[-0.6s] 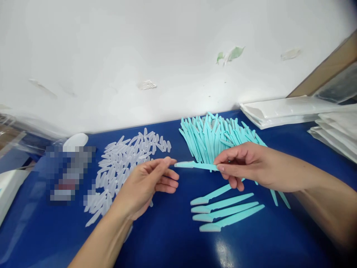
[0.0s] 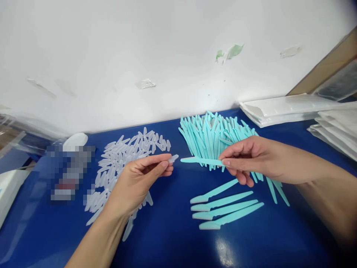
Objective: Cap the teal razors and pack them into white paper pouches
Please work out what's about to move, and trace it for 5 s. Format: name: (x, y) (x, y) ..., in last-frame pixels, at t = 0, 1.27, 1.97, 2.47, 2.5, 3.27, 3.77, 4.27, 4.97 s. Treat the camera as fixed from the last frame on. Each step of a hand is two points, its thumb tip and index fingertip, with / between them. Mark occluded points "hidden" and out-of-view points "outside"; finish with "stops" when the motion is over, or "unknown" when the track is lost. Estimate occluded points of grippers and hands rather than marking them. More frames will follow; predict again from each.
teal razor: (210, 162) (216, 186) (222, 194) stops
teal razor: hidden hidden hidden hidden hidden (233, 145) (222, 154) (208, 166) (213, 166)
translucent razor cap: (173, 159) (192, 188) (199, 197) (197, 200) stops
translucent razor cap: hidden hidden hidden hidden hidden (159, 179) (162, 183) (168, 164) (173, 168)
left hand: (171, 163)/(169, 156) (195, 188)/(197, 193) (198, 196)/(208, 197) (169, 165)/(170, 162) (165, 162)/(165, 159) (159, 176)/(157, 183) (163, 183)/(166, 184) (165, 160)/(162, 157) (169, 171)/(169, 169)
right hand: (225, 173)/(226, 174) (225, 175)/(240, 183) (233, 147)/(243, 146) (240, 147)/(249, 153) (240, 147)/(248, 154) (231, 157)/(241, 161) (219, 163)/(230, 171) (215, 176)/(224, 183) (224, 176)/(220, 177)

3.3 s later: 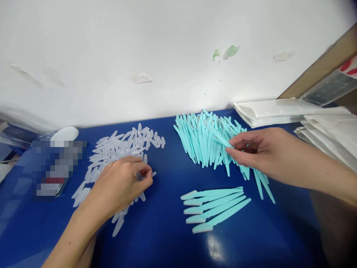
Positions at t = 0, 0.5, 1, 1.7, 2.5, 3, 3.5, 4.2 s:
teal razor: (225, 143) (214, 152) (200, 163) (205, 163) (204, 166) (206, 162) (203, 169) (206, 181)
translucent razor cap: (152, 175) (155, 179) (161, 160) (167, 164) (177, 170) (166, 160) (175, 173) (183, 184)
left hand: (152, 172)/(149, 179) (156, 179)/(158, 180) (159, 156)/(155, 154) (162, 167)/(162, 165) (179, 171)/(180, 165) (163, 161)/(165, 171) (176, 168)/(175, 183) (187, 184)/(190, 191)
right hand: (223, 155)/(232, 159) (211, 160)/(221, 169) (207, 172)/(215, 179) (215, 172)/(212, 174) (211, 176)/(210, 181) (213, 170)/(210, 174) (213, 178)/(214, 184) unknown

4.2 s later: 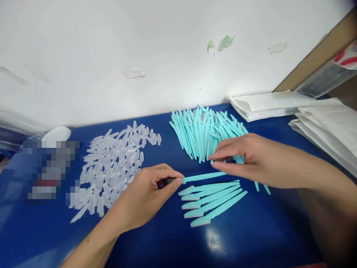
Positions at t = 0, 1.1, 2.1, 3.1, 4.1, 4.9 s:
teal razor: (203, 176) (210, 183) (206, 186) stops
teal razor: hidden hidden hidden (216, 137) (205, 162) (204, 166)
translucent razor cap: (181, 180) (190, 186) hidden (183, 191) stops
translucent razor cap: hidden hidden hidden hidden (141, 170) (162, 166)
left hand: (184, 180)/(188, 187) (196, 197)/(201, 181) (213, 226)/(221, 202) (136, 166)/(136, 169) (144, 172)/(139, 177) (158, 167)/(159, 169)

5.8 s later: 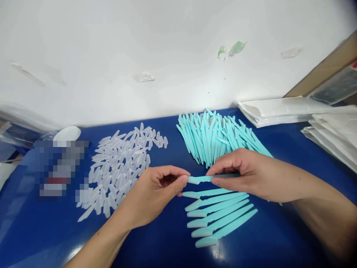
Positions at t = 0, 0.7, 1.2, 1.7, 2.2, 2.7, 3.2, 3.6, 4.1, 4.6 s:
teal razor: (212, 179) (211, 183) (209, 187) (212, 195) stops
teal razor: hidden hidden hidden hidden hidden hidden (222, 163) (219, 175) (216, 185) (217, 187)
translucent razor cap: (186, 179) (186, 186) (187, 189) (189, 196) stops
translucent razor cap: hidden hidden hidden hidden hidden hidden (155, 162) (162, 161) (184, 181) (193, 187)
left hand: (189, 178)/(191, 181) (187, 183)/(192, 189) (187, 189)/(194, 191) (181, 181)/(188, 179) (160, 158)/(160, 161) (143, 167)/(140, 168) (151, 163)/(153, 159) (160, 165)/(162, 164) (180, 178)/(185, 179) (193, 186)/(198, 189)
right hand: (209, 180)/(214, 191) (216, 182)/(223, 193) (220, 184)/(230, 198) unknown

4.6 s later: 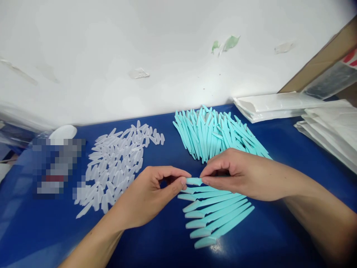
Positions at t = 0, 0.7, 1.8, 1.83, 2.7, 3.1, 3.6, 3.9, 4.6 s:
teal razor: (212, 181) (215, 174) (209, 187) (209, 187) (205, 181) (205, 184) stops
translucent razor cap: (189, 181) (180, 170) (184, 189) (185, 190) (183, 182) stops
left hand: (188, 180)/(194, 183) (176, 172)/(178, 169) (179, 188)/(179, 190) (180, 190)/(179, 194) (178, 181)/(180, 186) (178, 183)/(181, 187) (167, 167)/(170, 168) (133, 143)/(131, 141) (135, 145)/(135, 142)
right hand: (203, 187)/(212, 194) (210, 176)/(234, 181) (216, 187)/(220, 194) (217, 188)/(221, 195) (213, 177)/(229, 188) (217, 181)/(234, 190) (225, 157)/(233, 165) (237, 137)/(244, 139) (234, 135)/(238, 139)

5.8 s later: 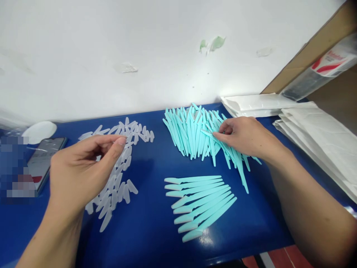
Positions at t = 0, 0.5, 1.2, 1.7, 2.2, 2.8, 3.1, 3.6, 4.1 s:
teal razor: hidden (227, 126) (201, 161) (196, 164) (192, 160) (193, 156) (192, 157) (192, 157) (188, 162)
translucent razor cap: hidden hidden (131, 162) (143, 159) (159, 160) (155, 155) (158, 155) (160, 157) (167, 163)
left hand: (123, 141)/(120, 139) (118, 140)/(117, 140) (133, 165)/(128, 169) (147, 163)/(144, 161) (160, 156)/(154, 160) (156, 152)/(150, 157) (156, 152)/(150, 157) (159, 155)/(153, 160) (166, 163)/(168, 163)
right hand: (214, 134)/(221, 138) (225, 125)/(227, 131) (196, 168)/(201, 171) (191, 168)/(191, 171) (187, 163)/(188, 169) (187, 160)/(187, 165) (188, 160)/(187, 165) (188, 161)/(186, 164) (183, 167)/(177, 166)

